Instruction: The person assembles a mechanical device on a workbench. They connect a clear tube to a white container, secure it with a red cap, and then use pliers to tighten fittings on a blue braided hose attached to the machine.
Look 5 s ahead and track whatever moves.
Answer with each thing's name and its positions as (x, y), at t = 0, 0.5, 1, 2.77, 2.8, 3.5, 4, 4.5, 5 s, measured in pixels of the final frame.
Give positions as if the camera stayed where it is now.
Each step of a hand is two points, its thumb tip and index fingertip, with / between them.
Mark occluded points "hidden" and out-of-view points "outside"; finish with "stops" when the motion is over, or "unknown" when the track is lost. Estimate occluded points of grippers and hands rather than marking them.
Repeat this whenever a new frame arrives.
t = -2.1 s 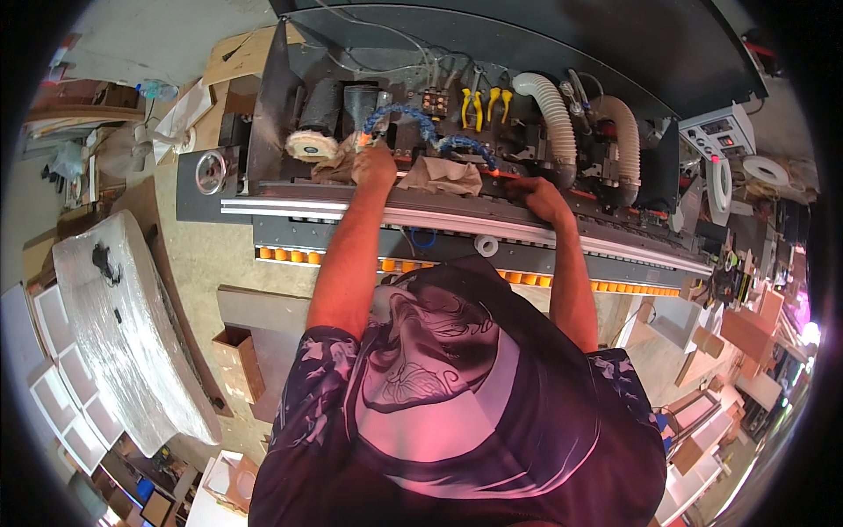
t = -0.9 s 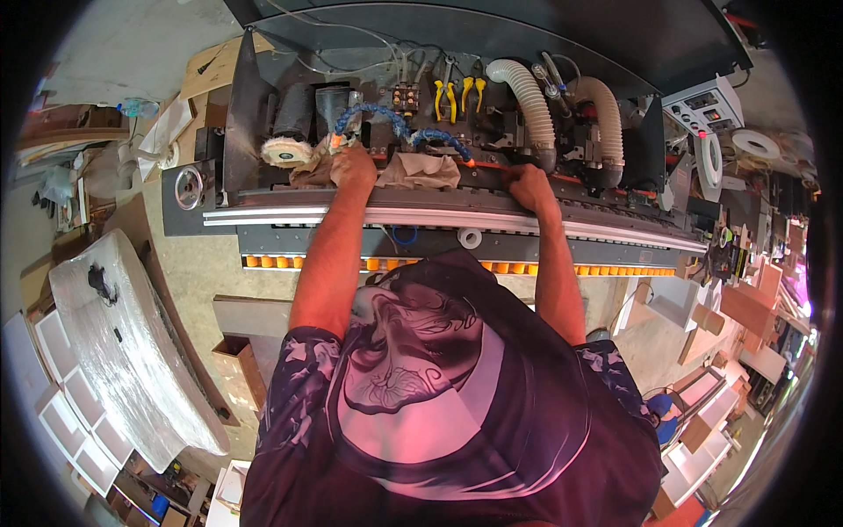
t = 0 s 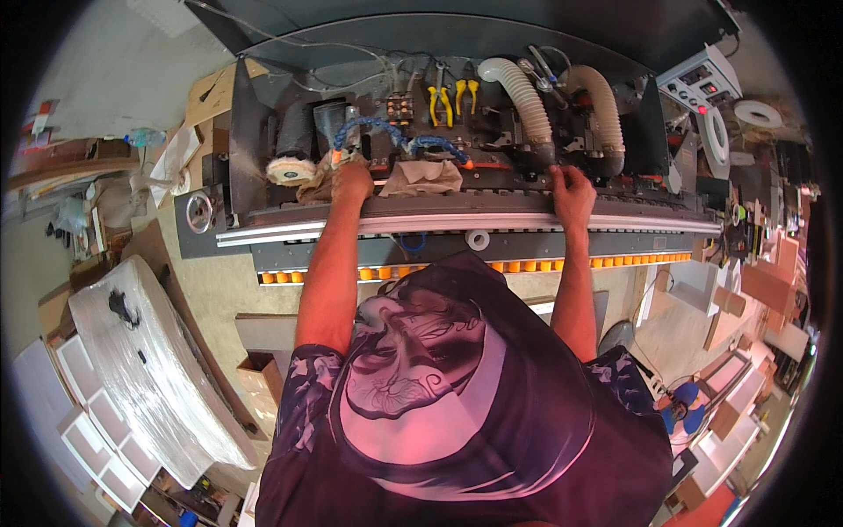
beige cloth rag: (424, 177) (424, 177) (435, 177) (487, 175) (488, 175) (462, 180) (484, 179) (523, 179) (518, 177)
left hand: (368, 180)/(357, 179) (375, 182)/(355, 178) (466, 196)/(446, 188) (546, 196)/(518, 188) (543, 196)/(515, 187) (544, 197)/(523, 191) (545, 206)/(497, 204) (563, 213)/(529, 205) (556, 195)/(541, 192)
right hand: (553, 167)/(556, 174) (551, 167)/(554, 172) (593, 180)/(593, 184) (582, 182)/(583, 190) stops

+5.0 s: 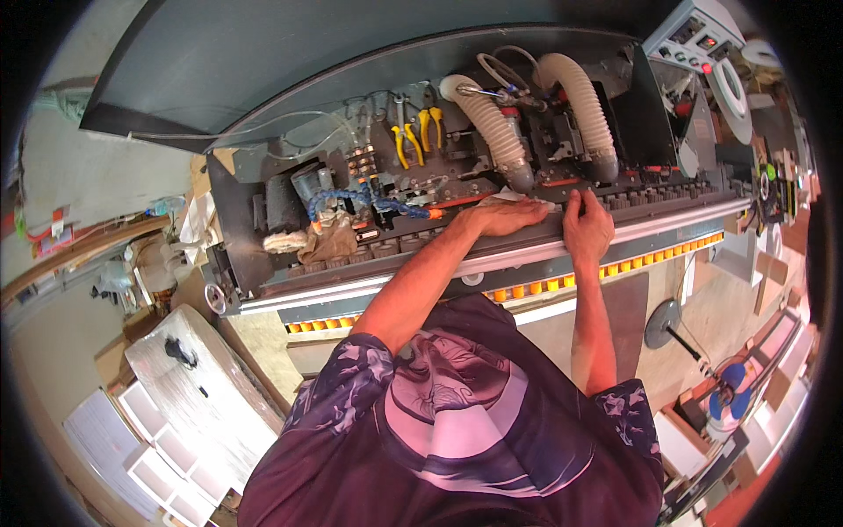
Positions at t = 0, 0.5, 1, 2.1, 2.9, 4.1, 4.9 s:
beige cloth rag: (507, 199) (427, 224) (403, 234) stops
left hand: (548, 216)/(538, 206) (454, 227)/(437, 223) (352, 235)/(348, 236) (387, 205)/(385, 182) (377, 213)/(388, 191) (383, 206)/(389, 195) (361, 213)/(357, 202)
right hand: (575, 191)/(578, 203) (577, 189)/(580, 199) (576, 186)/(580, 190) (424, 215)/(430, 202) (429, 222)/(427, 213) (413, 225)/(420, 210) (414, 244)/(420, 221)

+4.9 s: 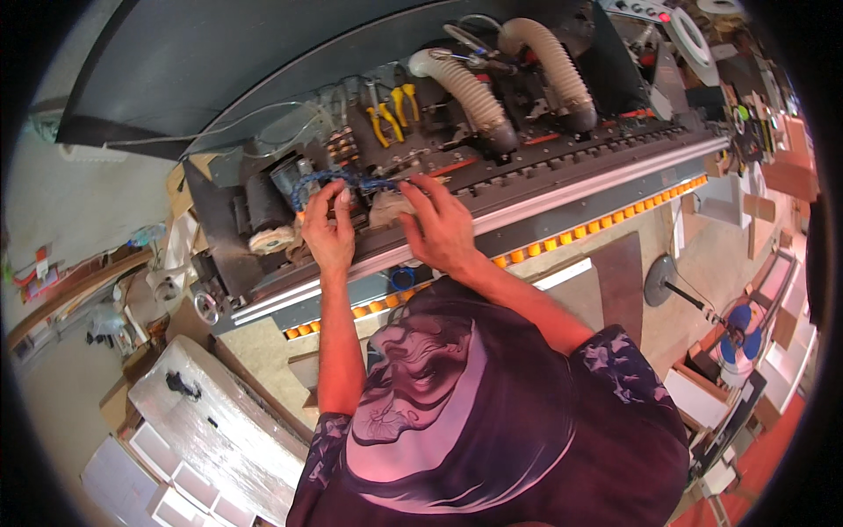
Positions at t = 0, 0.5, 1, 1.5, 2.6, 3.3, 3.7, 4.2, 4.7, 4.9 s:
left hand: (346, 193)/(341, 185) (372, 216)/(367, 208) (394, 209)/(383, 231) (395, 213)/(395, 216) (389, 206)/(368, 227) (392, 202)/(369, 226) (393, 199)/(370, 224) (393, 201)/(370, 220) (365, 198)/(352, 193) (385, 180)/(376, 167)
right hand: (406, 215)/(409, 190) (407, 242)/(410, 236) (406, 241)/(410, 235) (405, 242)/(412, 236) (404, 240)/(409, 231) (405, 240)/(410, 232) (404, 237)/(405, 216) (403, 224)/(413, 189) (430, 186)/(435, 181) (420, 183)/(418, 177)

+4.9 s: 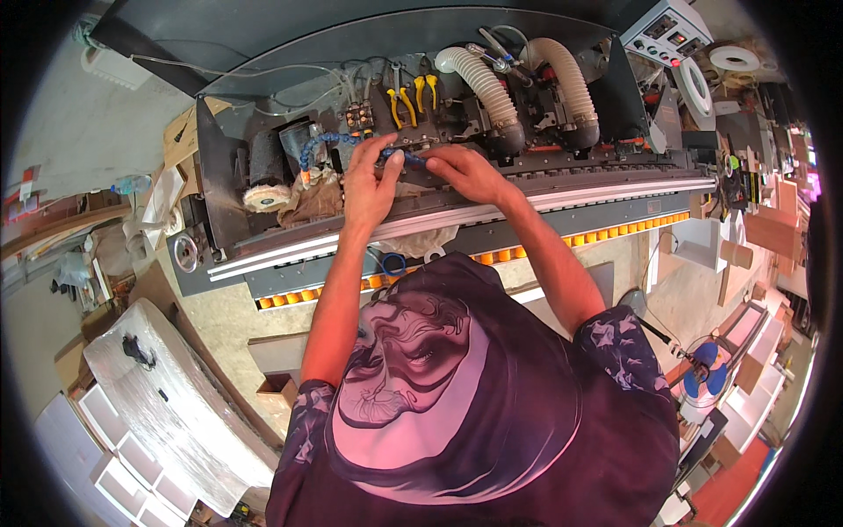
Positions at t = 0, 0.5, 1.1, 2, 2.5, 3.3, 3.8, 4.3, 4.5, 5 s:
left hand: (399, 153)/(391, 141) (417, 158)/(395, 149) (420, 164)/(397, 154) (420, 172)/(398, 147) (351, 195)/(338, 192) (347, 203)/(327, 189) stops
right hand: (430, 164)/(427, 160) (428, 165)/(425, 167) (428, 169)/(432, 169) (420, 193)/(429, 168) (424, 181)/(432, 164) (427, 183)/(429, 170) (425, 186)/(428, 167) stops

